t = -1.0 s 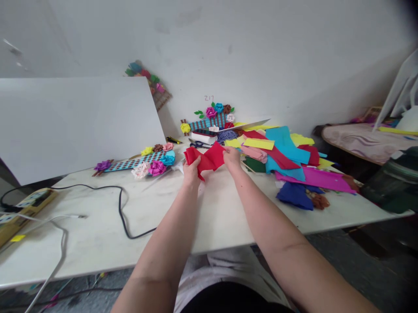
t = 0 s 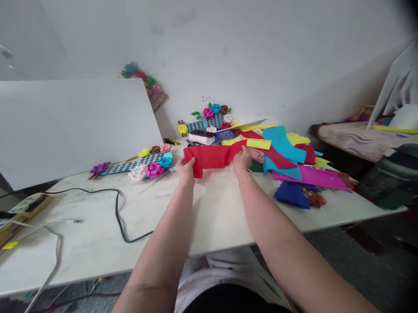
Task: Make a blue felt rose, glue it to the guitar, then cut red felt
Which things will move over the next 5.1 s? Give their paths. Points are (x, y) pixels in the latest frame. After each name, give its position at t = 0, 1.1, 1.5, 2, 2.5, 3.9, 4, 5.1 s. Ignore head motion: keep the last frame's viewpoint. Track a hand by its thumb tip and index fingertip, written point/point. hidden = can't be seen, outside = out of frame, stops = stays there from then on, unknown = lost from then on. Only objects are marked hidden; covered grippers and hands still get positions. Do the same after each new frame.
red felt strip: (213, 156) (215, 162) (216, 161) (214, 165) (216, 164) (219, 163) (219, 163) (216, 165)
left hand: (195, 157)/(189, 157) (191, 160)/(180, 155) (193, 159)/(186, 157) (185, 163)/(181, 162) (175, 165)/(176, 164) (188, 163)/(180, 159) (188, 160)/(182, 158) (192, 168)/(195, 164)
right hand: (241, 154)/(241, 146) (205, 170)/(202, 161) (208, 171)/(206, 168) (216, 170)/(213, 166) (199, 181)/(189, 166) (201, 174)/(197, 168) (202, 174)/(192, 165) (203, 160)/(198, 160)

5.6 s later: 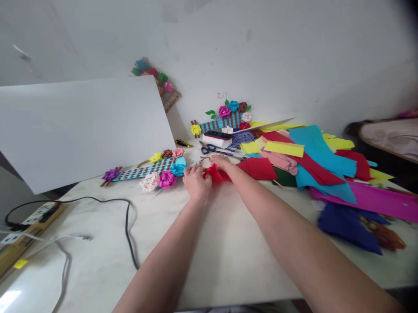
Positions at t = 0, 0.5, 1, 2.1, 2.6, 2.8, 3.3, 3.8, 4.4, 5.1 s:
red felt strip: (238, 169) (240, 169) (236, 175) (232, 173) (234, 174) (234, 175) (233, 178) (233, 177) (234, 175) (227, 171)
left hand: (206, 175)/(207, 170) (206, 176)/(207, 172) (211, 176)/(212, 173) (208, 173)/(207, 169) (212, 181)/(214, 170) (207, 178)/(211, 173) (194, 174)/(196, 170) (188, 173)/(190, 170) (202, 169)/(201, 165) (210, 165)/(211, 169)
right hand: (209, 163)/(208, 162) (215, 162)/(211, 160) (262, 159)/(269, 148) (221, 166)/(223, 170) (229, 165)/(233, 170) (228, 166)/(231, 171) (227, 162)/(220, 168) (215, 173)/(207, 179) (214, 175)/(210, 173) (226, 161)/(219, 159)

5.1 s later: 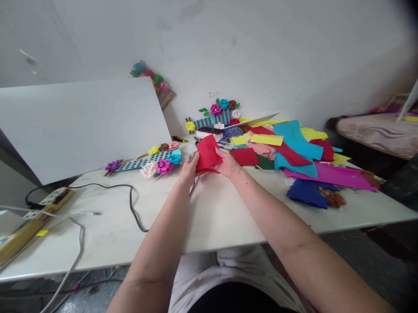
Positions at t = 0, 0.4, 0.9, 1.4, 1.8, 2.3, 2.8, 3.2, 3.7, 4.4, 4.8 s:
red felt strip: (216, 157) (215, 158) (216, 159) (217, 160) (218, 160) (218, 159) (216, 162) (215, 164) stops
left hand: (200, 152)/(202, 157) (198, 155)/(200, 156) (197, 154)/(197, 159) (199, 155)/(197, 161) (200, 154)/(200, 159) (198, 153)/(201, 156) (194, 152)/(196, 160) (192, 153)/(190, 164) (193, 152)/(190, 164) (185, 153)/(186, 164) (185, 152)/(186, 164)
right hand: (215, 149)/(209, 148) (209, 153)/(206, 152) (209, 157)/(215, 159) (210, 154)/(211, 156) (205, 158)/(205, 156) (206, 159)/(204, 157) (209, 157)/(211, 157) (209, 156)/(211, 156) (202, 149)/(200, 149) (209, 151)/(209, 156) (206, 156)/(211, 159)

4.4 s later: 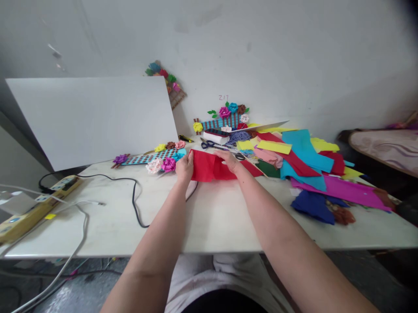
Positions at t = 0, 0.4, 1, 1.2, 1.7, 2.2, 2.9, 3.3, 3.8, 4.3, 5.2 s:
left hand: (191, 153)/(191, 164) (191, 152)/(191, 163) (199, 156)/(195, 161) (197, 155)/(192, 162) (198, 156)/(195, 162) (202, 157)/(198, 161) (202, 157)/(198, 159) (203, 162)/(198, 160) (195, 155)/(186, 158) (182, 148)/(194, 152) (201, 157)/(198, 153)

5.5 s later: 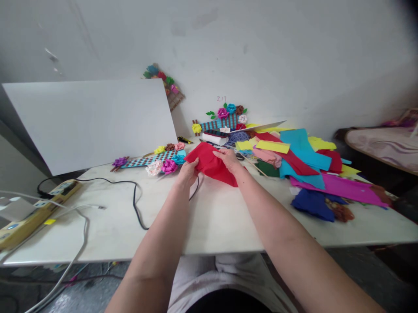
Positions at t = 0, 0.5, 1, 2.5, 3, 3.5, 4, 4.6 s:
left hand: (201, 157)/(199, 155) (203, 158)/(201, 155) (208, 161)/(206, 157) (200, 156)/(195, 163) (196, 154)/(192, 162) (194, 154)/(188, 162) (186, 149)/(191, 159) (197, 154)/(193, 159)
right hand: (213, 152)/(216, 157) (216, 151)/(215, 153) (213, 155)/(213, 156) (212, 165)/(216, 167) (213, 157)/(216, 162) (212, 157)/(216, 162) (212, 155)/(218, 161) (213, 155)/(216, 158)

